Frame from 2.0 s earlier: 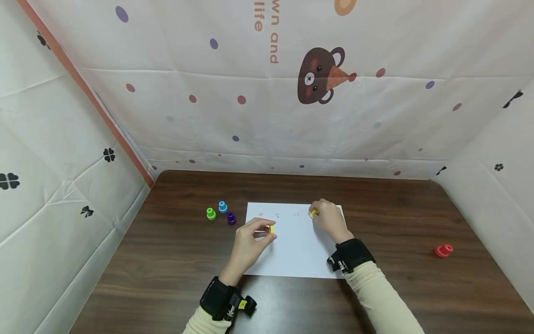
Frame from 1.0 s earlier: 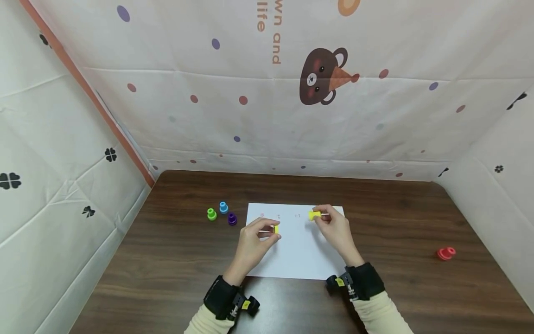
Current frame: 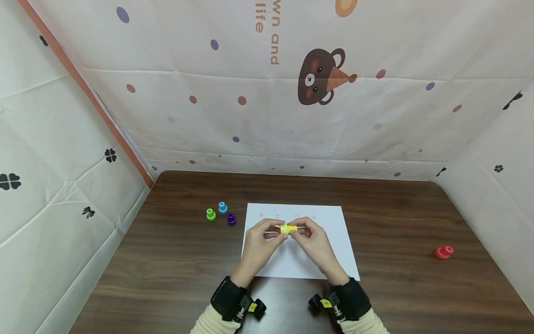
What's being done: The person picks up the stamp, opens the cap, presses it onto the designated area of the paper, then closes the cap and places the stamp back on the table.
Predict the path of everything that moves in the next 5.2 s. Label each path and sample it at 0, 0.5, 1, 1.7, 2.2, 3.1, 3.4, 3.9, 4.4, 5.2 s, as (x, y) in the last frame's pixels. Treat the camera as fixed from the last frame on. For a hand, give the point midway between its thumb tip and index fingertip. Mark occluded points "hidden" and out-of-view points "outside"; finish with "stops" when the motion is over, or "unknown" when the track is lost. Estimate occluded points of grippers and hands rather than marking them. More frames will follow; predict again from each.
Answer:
yellow stamp: (291, 229) (290, 231) (287, 232) (285, 234) (265, 231) (205, 224) (200, 224) stops
yellow stamp cap: (283, 229) (282, 231) (280, 232) (277, 237) (262, 235) (206, 228) (201, 227) stops
left hand: (288, 232) (287, 234) (285, 235) (285, 237) (268, 234) (207, 226) (201, 226) (200, 226) (200, 223) (223, 235)
right hand: (292, 230) (290, 232) (288, 234) (283, 234) (292, 231) (352, 235) (372, 235) (386, 239) (422, 242) (451, 246)

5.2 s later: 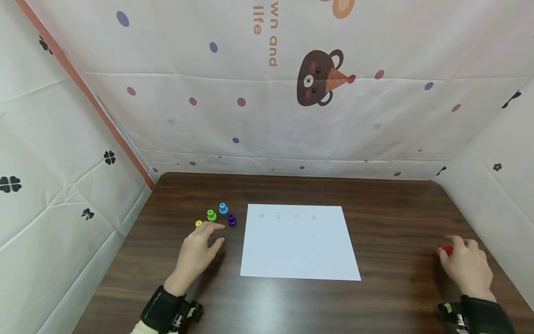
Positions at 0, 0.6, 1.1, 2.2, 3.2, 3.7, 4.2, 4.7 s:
red stamp: (447, 250) (444, 249) (395, 228) (308, 225) (295, 233) (294, 235) (293, 236) (315, 227)
red stamp cap: hidden hidden (387, 228) (301, 226) (288, 233) (286, 235) (286, 237) (263, 224)
left hand: (223, 236) (230, 238) (248, 234) (287, 230) (291, 235) (290, 238) (289, 239) (266, 228)
right hand: (451, 246) (449, 250) (398, 230) (309, 227) (295, 234) (294, 236) (294, 238) (315, 229)

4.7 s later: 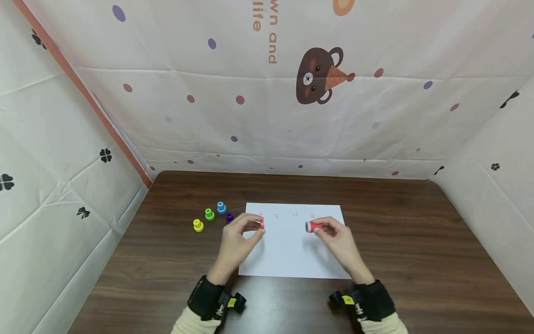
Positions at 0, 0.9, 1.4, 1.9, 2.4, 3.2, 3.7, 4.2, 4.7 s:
red stamp: (314, 226) (335, 212) (334, 211) (332, 212) (330, 213) (330, 213) (330, 213) (335, 212) (341, 210)
red stamp cap: (262, 224) (242, 226) (242, 226) (242, 226) (243, 227) (244, 229) stops
left hand: (265, 227) (244, 228) (244, 229) (243, 229) (244, 230) (247, 231) stops
right hand: (314, 228) (337, 215) (334, 214) (332, 216) (331, 215) (332, 215) (332, 215) (334, 215) (341, 211)

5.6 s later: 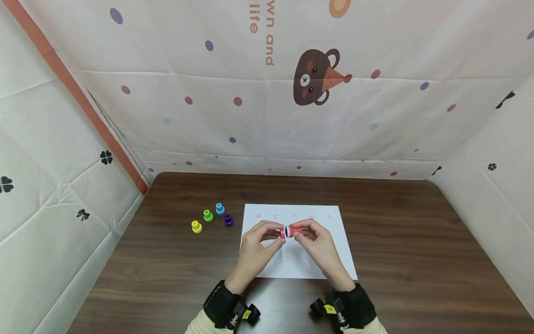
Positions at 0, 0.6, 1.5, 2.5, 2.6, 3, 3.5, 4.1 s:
red stamp: (293, 231) (291, 233) (288, 235) (229, 227) (222, 226) (215, 225) stops
red stamp cap: (282, 234) (283, 234) (280, 236) (231, 230) (224, 229) (215, 230) (214, 231) hidden
left hand: (286, 236) (287, 236) (286, 238) (233, 228) (227, 228) (218, 228) (216, 230) (217, 226)
right hand: (295, 232) (291, 234) (287, 237) (301, 235) (304, 235) (310, 236) (315, 237) (319, 235)

